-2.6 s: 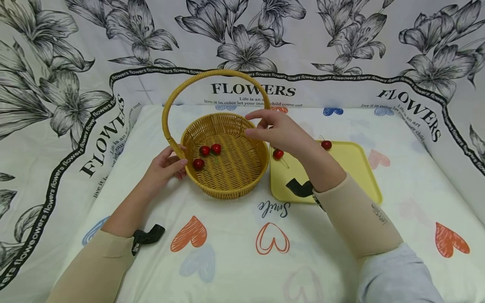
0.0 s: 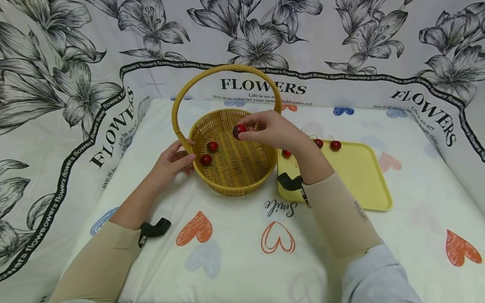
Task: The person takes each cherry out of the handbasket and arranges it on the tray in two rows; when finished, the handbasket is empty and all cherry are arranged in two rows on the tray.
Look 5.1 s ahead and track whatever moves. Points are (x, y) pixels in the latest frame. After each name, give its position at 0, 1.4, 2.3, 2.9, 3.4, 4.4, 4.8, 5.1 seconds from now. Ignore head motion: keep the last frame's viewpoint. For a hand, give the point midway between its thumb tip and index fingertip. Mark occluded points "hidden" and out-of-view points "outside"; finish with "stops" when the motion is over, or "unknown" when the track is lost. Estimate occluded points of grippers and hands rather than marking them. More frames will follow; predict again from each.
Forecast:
red cherry: (239, 131) (305, 151) stops
red cherry: (205, 159) (205, 159) (205, 159) (205, 159) (205, 159) (205, 160) (207, 160) (211, 151)
right hand: (233, 133) (299, 151) (300, 145) (270, 136) (226, 151) (198, 161) (201, 162) (203, 151)

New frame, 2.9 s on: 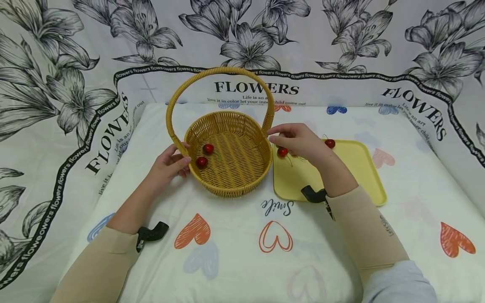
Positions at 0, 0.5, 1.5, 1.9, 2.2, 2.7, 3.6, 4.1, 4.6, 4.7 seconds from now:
red cherry: (202, 162) (202, 162) (201, 162) (203, 162) (206, 153) (238, 129) (309, 139) (311, 151) stops
right hand: (264, 136) (221, 153) (194, 163) (197, 164) (199, 153) (231, 130) (302, 139) (305, 151) (308, 145) (309, 140)

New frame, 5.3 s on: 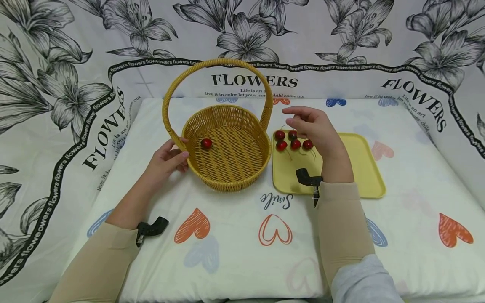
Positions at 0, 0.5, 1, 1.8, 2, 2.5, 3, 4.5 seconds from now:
red cherry: (206, 144) (206, 144) (206, 144) (203, 144) (202, 143) (209, 129) (238, 128) (328, 141)
right hand: (281, 115) (232, 116) (194, 107) (199, 146) (198, 145) (201, 135) (229, 129) (321, 142)

